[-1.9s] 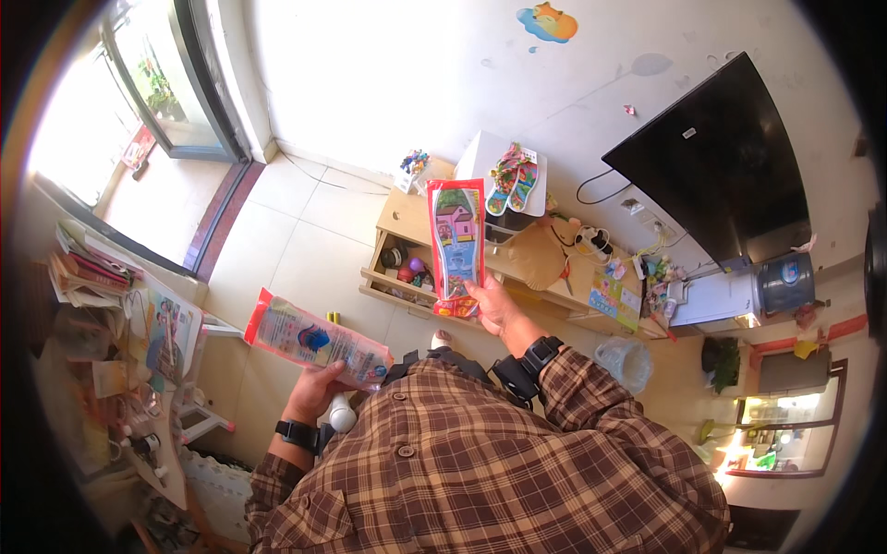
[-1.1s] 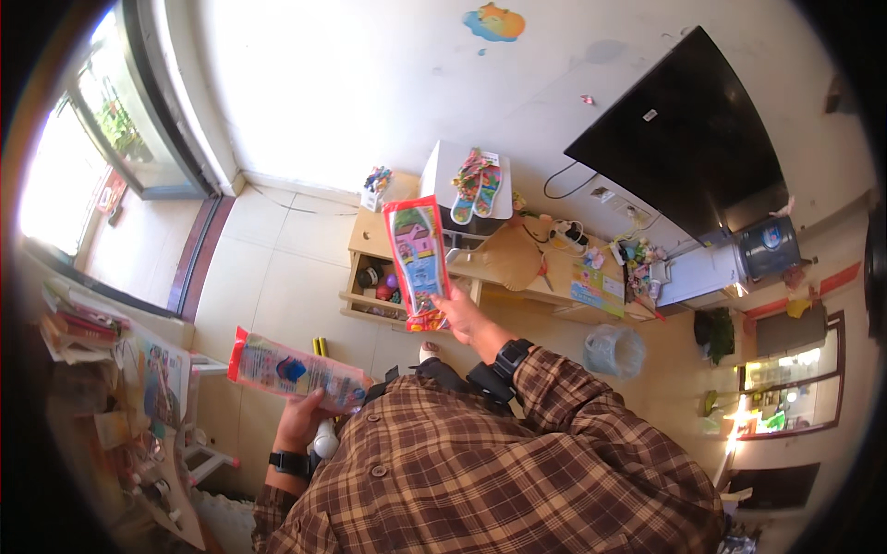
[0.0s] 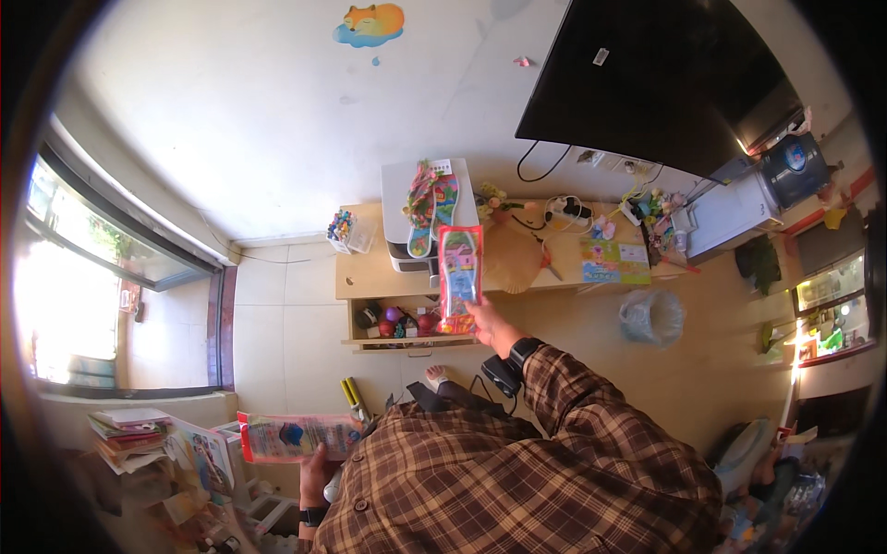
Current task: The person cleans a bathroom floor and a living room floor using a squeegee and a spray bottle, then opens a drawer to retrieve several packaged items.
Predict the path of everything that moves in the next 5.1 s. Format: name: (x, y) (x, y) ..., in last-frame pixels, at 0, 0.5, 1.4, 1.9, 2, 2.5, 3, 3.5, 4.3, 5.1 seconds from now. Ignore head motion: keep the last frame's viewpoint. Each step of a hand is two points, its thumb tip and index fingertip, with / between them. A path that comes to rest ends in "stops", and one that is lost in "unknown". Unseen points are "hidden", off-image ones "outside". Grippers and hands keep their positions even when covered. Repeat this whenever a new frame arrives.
red insole packet with pink house design: (460, 277) (481, 249) (487, 247) (493, 248) (488, 250) (508, 225) (369, 306) (311, 356) (355, 325) (355, 309)
red insole packet with green and red design: (302, 436) (309, 431) (316, 431) (320, 425) (320, 430) (322, 414) (305, 398) (338, 354) (326, 376) (309, 390)
left hand: (313, 442)/(324, 434) (334, 444)/(341, 443) (341, 440)/(342, 426) (343, 437)/(347, 425) (343, 437)/(348, 429) (351, 424)/(354, 416) (343, 420)/(328, 407) (365, 413)/(345, 387) (338, 419)/(334, 408) (332, 423)/(321, 410)
right hand: (454, 299)/(451, 290) (473, 271)/(472, 268) (478, 267)/(479, 261) (483, 267)/(484, 262) (481, 268)/(481, 264) (502, 253)/(500, 250) (391, 306)/(373, 293) (345, 369)/(346, 371) (374, 354)/(362, 338) (377, 339)/(367, 323)

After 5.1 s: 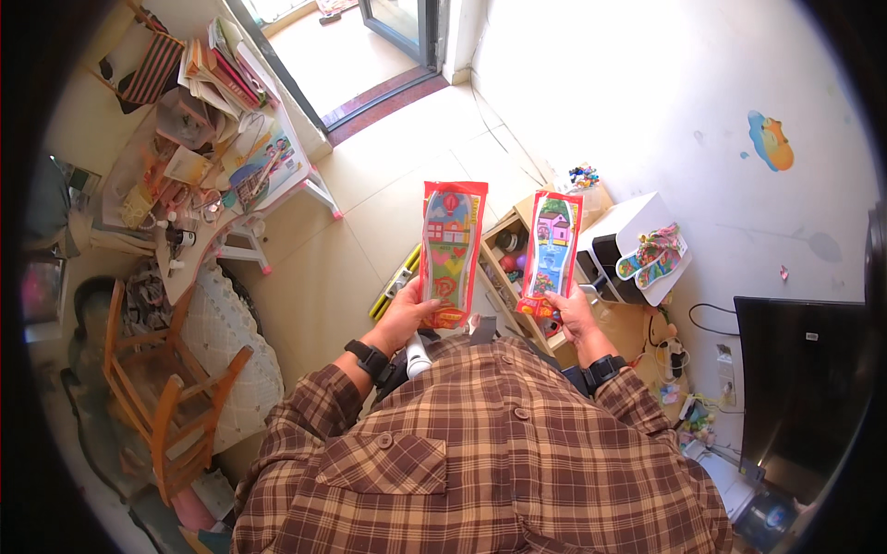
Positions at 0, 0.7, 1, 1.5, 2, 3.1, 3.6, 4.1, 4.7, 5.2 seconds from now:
red insole packet with pink house design: (550, 253) (537, 261) (535, 263) (531, 260) (506, 245) (553, 324) (558, 313) (544, 329) (549, 307) (549, 307)
red insole packet with green and red design: (450, 253) (443, 254) (438, 254) (434, 255) hidden (551, 325) (561, 314) (547, 331) hidden hidden
yellow sponge mop with metal handle: (414, 343) (414, 343) (414, 343) (414, 343) (414, 343) (457, 325) (476, 323) stops
right hand: (538, 290)/(542, 270) (527, 296)/(528, 279) (525, 298)/(525, 280) (520, 298)/(521, 279) (499, 286)/(493, 265) (549, 344)/(561, 326) (568, 346)/(567, 328) (553, 346)/(556, 342) (547, 355)/(549, 348) (531, 393)/(532, 387)

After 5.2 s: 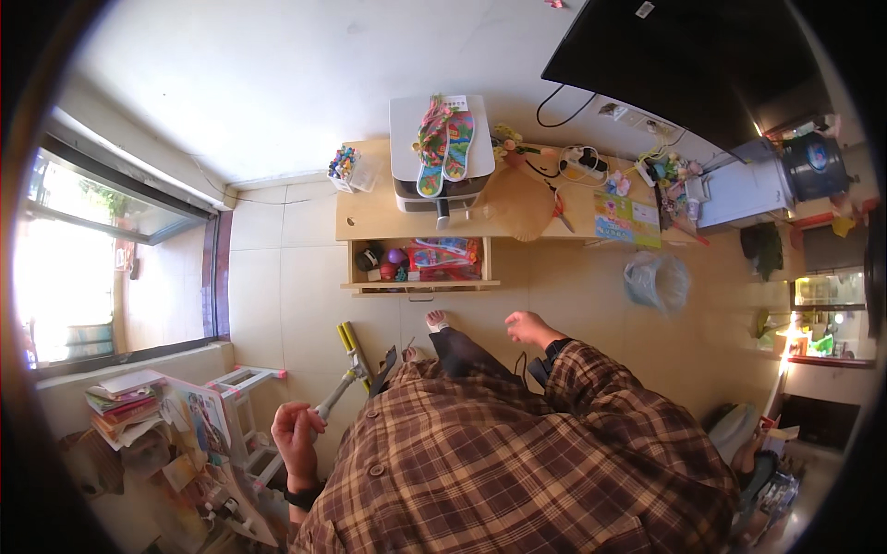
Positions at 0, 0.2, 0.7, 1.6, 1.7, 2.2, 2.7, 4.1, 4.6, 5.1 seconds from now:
yellow sponge mop with metal handle: (337, 392) (332, 399) (321, 413) (330, 405) (326, 406) (310, 408) (315, 405) (300, 386) (306, 381) (312, 377)
left hand: (296, 408)/(301, 407) (290, 406)/(295, 405) (280, 399)/(286, 397) (302, 407)/(305, 402) (296, 403)/(298, 399) (271, 401)/(273, 395) (285, 415)/(289, 413) (199, 448)/(199, 447) unknown
right hand: (501, 328)/(499, 321) (504, 342)/(503, 335) (492, 343)/(491, 334) (499, 356)/(497, 349) (495, 359)/(493, 350) (515, 377)/(515, 369) (503, 378)/(503, 370) (452, 281)/(451, 282) (443, 281)/(443, 278) (443, 281)/(445, 279)

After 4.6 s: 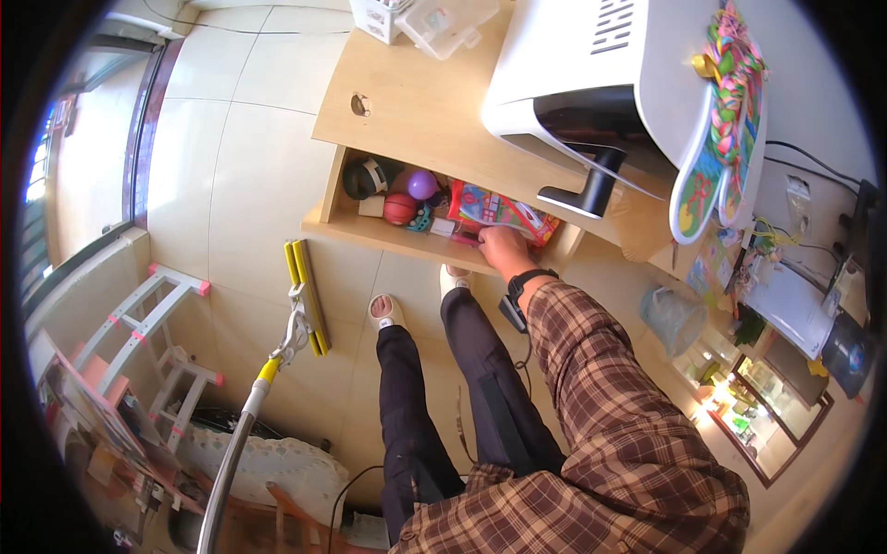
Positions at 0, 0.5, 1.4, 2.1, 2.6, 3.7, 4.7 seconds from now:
yellow sponge mop with metal handle: (237, 451) (245, 441) outside outside outside outside outside
small clear packet with pink tools: (468, 235) (486, 252) (644, 550) (717, 447) (712, 248) (669, 133) outside
right hand: (475, 245)/(476, 237) (489, 268)/(492, 265) (613, 537)/(615, 522) (698, 445)/(698, 427) (703, 241)/(699, 229) (657, 145)/(651, 132) outside

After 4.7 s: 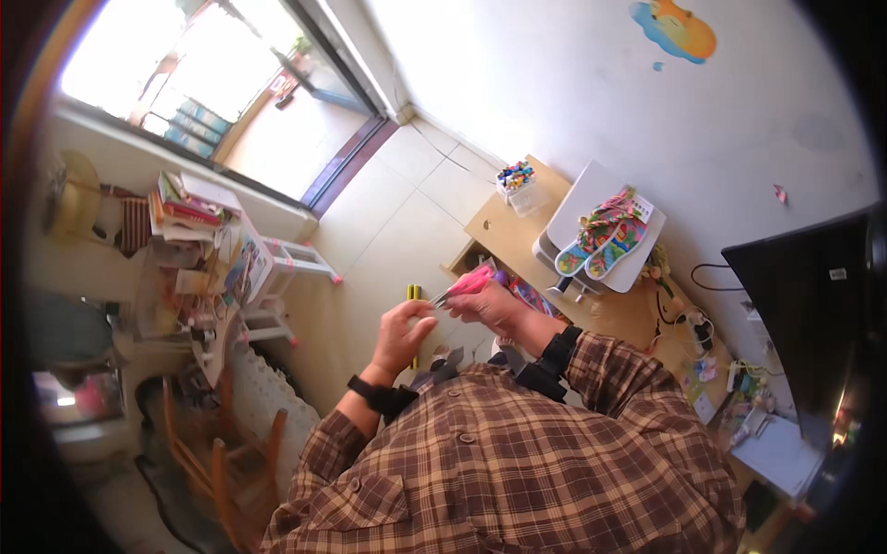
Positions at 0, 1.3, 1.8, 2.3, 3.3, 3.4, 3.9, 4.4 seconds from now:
yellow sponge mop with metal handle: (414, 325) (395, 331) (397, 331) (403, 334) (409, 335) (409, 335) (407, 335) (419, 334)
small clear packet with pink tools: (464, 287) (497, 281) (514, 276) (596, 263) (592, 259) stops
left hand: (421, 317)/(416, 309) (372, 320)/(375, 335) (368, 321)/(372, 336) (363, 325)/(366, 341) (365, 325)/(370, 339) (365, 325)/(370, 339) (359, 324)/(364, 337) (432, 350)/(423, 339)
right hand: (445, 295)/(441, 294) (511, 287)/(513, 272) (525, 285)/(533, 272) (585, 268)/(588, 269) (585, 272)/(582, 270) (581, 275)/(579, 273) (583, 279)/(581, 276) (476, 319)/(466, 308)

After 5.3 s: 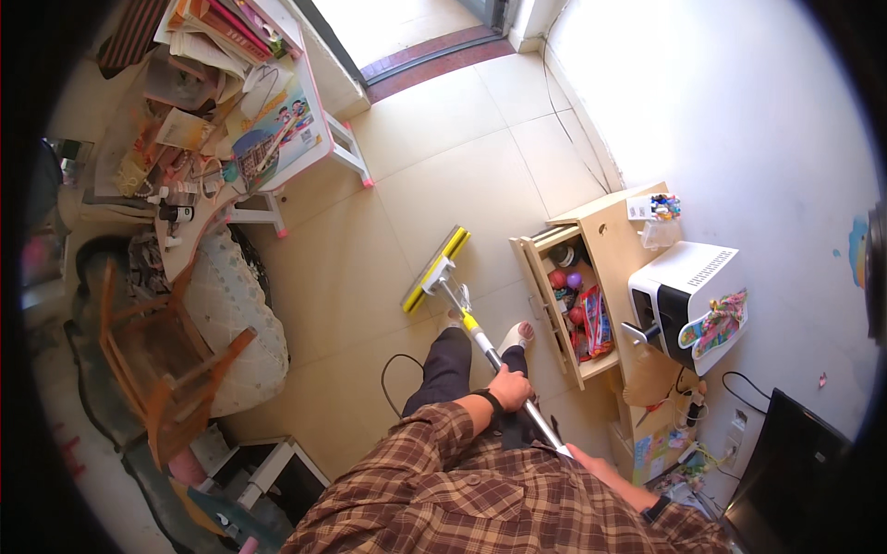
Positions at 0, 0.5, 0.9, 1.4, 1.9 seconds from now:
yellow sponge mop with metal handle: (489, 353) (450, 238) (455, 262) (465, 370) (475, 401)
left hand: (509, 394)/(512, 393) (451, 266)/(455, 268) (454, 289)/(456, 290) (461, 400)/(464, 398) (467, 416)/(469, 415)
right hand: (558, 456)/(555, 442) (464, 355)/(473, 320) (460, 376)/(469, 351) (472, 485)/(482, 458) (499, 502)/(501, 485)

